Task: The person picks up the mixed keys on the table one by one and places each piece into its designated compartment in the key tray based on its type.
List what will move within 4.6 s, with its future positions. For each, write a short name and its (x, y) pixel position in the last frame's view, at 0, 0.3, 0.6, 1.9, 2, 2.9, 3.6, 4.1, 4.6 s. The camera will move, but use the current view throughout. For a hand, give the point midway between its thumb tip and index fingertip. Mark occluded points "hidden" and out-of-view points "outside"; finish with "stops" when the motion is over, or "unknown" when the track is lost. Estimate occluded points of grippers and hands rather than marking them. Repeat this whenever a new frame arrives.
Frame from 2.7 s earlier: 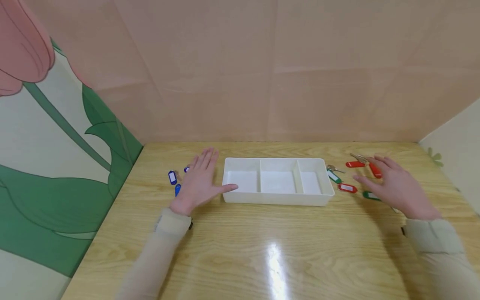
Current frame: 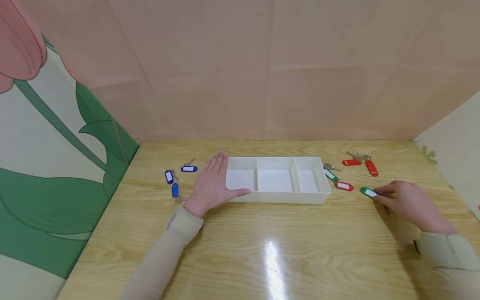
key with green tag: (370, 193) (370, 193) (370, 195) (370, 188) (369, 187) (369, 179) (368, 173) (361, 171) (357, 166)
right hand: (382, 196) (381, 196) (381, 196) (382, 190) (382, 190) (381, 181) (380, 176) (374, 173) (369, 168)

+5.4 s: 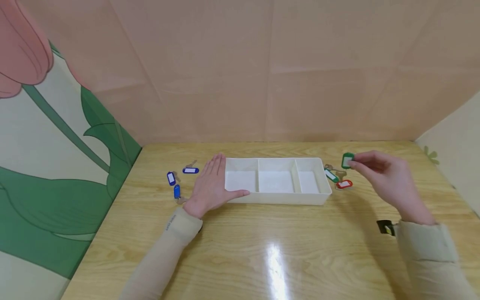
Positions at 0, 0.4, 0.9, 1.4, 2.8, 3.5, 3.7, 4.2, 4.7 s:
key with green tag: (347, 162) (344, 161) (333, 160) (327, 162) (311, 172) (302, 181) stops
right hand: (359, 164) (357, 162) (347, 162) (339, 163) (322, 172) (325, 161) (327, 161) (336, 158) (342, 156)

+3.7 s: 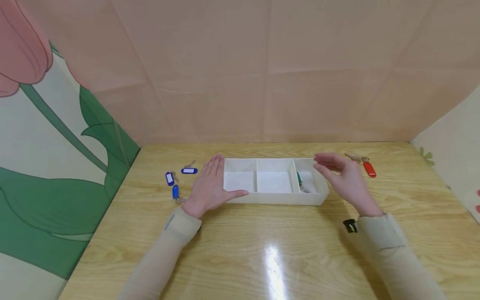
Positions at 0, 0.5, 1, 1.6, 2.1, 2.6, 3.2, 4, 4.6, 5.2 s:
right hand: (324, 161) (333, 158) (339, 157) (343, 157) (345, 158) (346, 161) (341, 164) (337, 171) (338, 177) (345, 173)

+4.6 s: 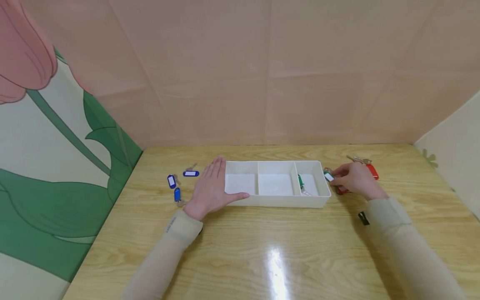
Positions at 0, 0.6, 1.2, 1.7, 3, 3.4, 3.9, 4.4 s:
key with green tag: (330, 178) (332, 177) (340, 169) (351, 162) (353, 156) (352, 155) (351, 152) (348, 151)
right hand: (340, 179) (347, 175) (355, 164) (364, 158) (368, 151) (367, 151) stops

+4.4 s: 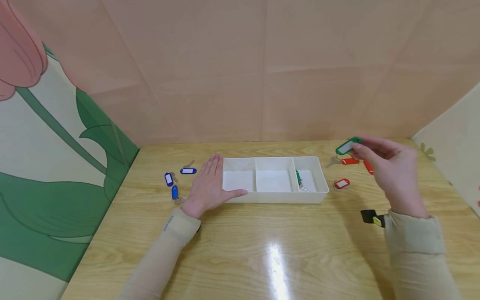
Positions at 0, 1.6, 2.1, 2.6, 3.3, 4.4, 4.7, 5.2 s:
key with green tag: (346, 148) (324, 160) (317, 166) (310, 181) stops
right hand: (363, 144) (338, 154) (330, 158) (330, 156) (341, 150) (356, 149) (357, 150) (359, 155)

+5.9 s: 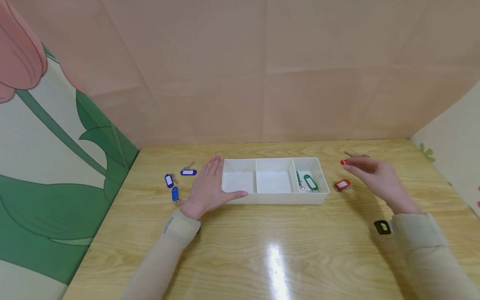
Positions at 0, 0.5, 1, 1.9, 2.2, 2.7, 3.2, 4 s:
key with red tag and white label: (342, 184) (342, 184) (342, 184) (341, 189) (342, 189) (342, 188) (345, 185) (352, 181)
right hand: (355, 164) (353, 169) (350, 176) (351, 190) (351, 191) (354, 193) (357, 189) (364, 181)

